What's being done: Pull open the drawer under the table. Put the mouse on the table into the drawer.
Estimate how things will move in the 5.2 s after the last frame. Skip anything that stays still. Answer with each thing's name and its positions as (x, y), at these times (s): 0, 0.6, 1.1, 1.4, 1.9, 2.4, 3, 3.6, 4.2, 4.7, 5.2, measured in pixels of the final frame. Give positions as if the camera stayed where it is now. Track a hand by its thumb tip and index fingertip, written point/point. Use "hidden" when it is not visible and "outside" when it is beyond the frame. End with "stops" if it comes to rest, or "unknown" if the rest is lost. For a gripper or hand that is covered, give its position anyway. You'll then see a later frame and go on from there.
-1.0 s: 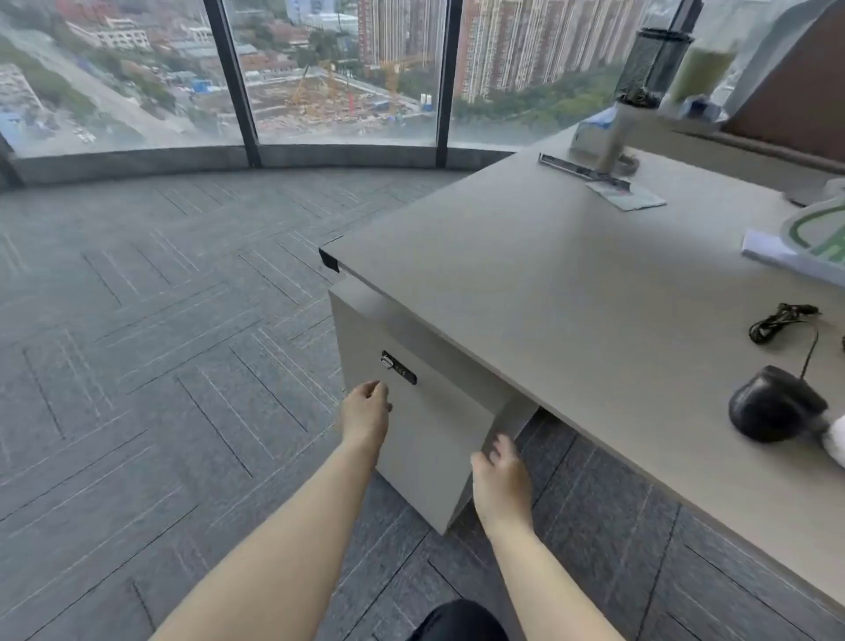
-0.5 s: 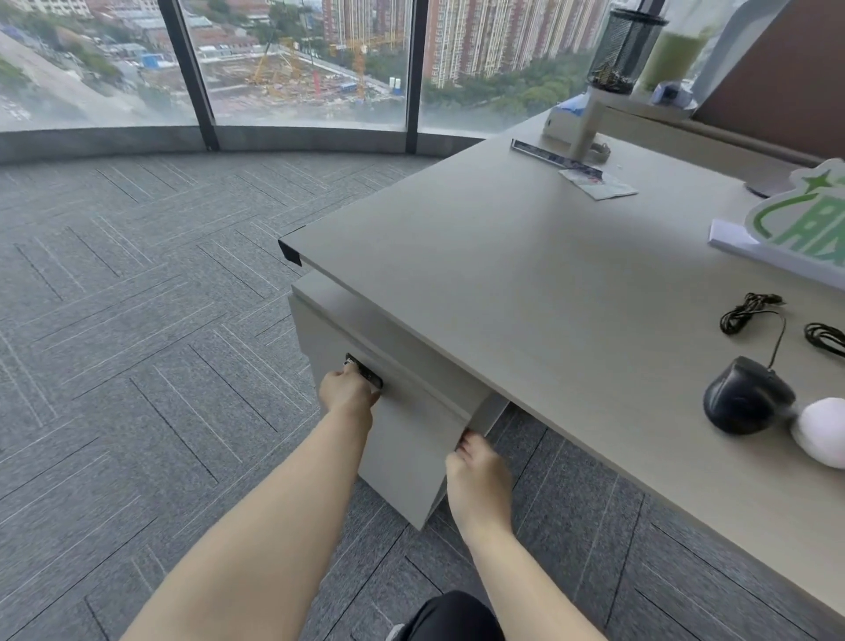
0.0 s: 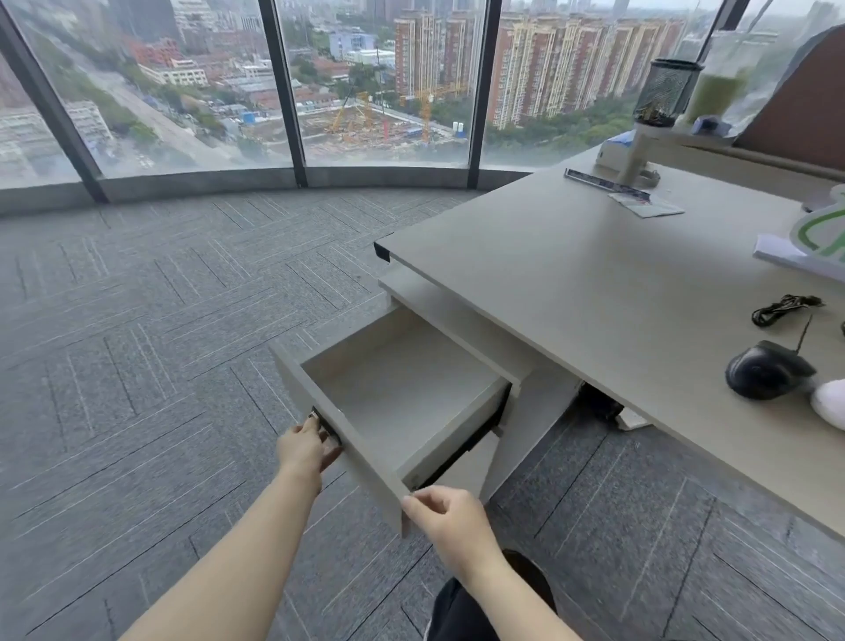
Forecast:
beige cabinet drawer: (393, 403) (359, 431) (387, 408) stops
rounded black wired mouse: (768, 371) (768, 371) (768, 371) (795, 371) (702, 327) (441, 270) (365, 391) (379, 406) stops
pinkish white wireless mouse: (830, 403) (830, 403) (830, 403) (809, 395) (806, 392) (521, 325) hidden hidden hidden (431, 410) (431, 410)
long black wired mouse: hidden hidden outside outside outside outside outside outside outside outside (540, 241)
white wireless mouse: hidden hidden outside outside outside hidden hidden hidden outside outside (679, 305)
left hand: (319, 419)/(325, 420) (227, 459)/(231, 454) (715, 359)/(701, 335) (802, 398)/(787, 338) (712, 343)/(697, 306) (451, 284)/(429, 246) (374, 409)/(356, 386) (501, 310)/(503, 303) outside outside (568, 267)/(551, 210)
right hand: (402, 502)/(398, 519) (350, 549)/(350, 559) (836, 403)/(827, 371) outside (834, 409)/(829, 381) (511, 341)/(522, 304) (409, 417)/(414, 387) (553, 323)/(535, 316) outside outside (642, 323)/(680, 277)

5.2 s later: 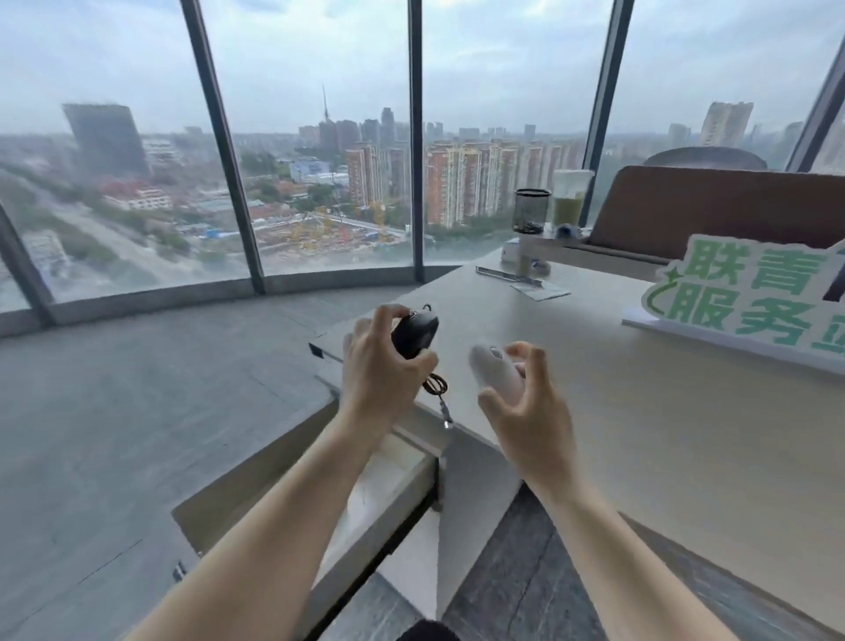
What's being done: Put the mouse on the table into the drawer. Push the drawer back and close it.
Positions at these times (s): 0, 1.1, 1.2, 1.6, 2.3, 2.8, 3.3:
beige cabinet drawer: (330, 509) (330, 509) (330, 509) (330, 509) (337, 490) (367, 462) (389, 452)
long black wired mouse: (413, 334) (265, 553) (255, 569) (234, 555) (234, 555) (234, 555) hidden
white wireless mouse: (496, 373) (306, 533) (303, 533) (302, 545) (302, 545) hidden hidden
left hand: (427, 353)/(412, 313) (282, 534)/(256, 523) (269, 505)/(254, 497) (158, 552)/(154, 533) (260, 540)/(254, 508) (344, 471)/(331, 447) (377, 454)/(367, 423)
right hand: (482, 388)/(502, 352) (316, 529)/(320, 508) (314, 513)/(316, 509) (290, 584)/(297, 601) (308, 602)/(331, 579) (396, 502)/(433, 479) (427, 464)/(440, 468)

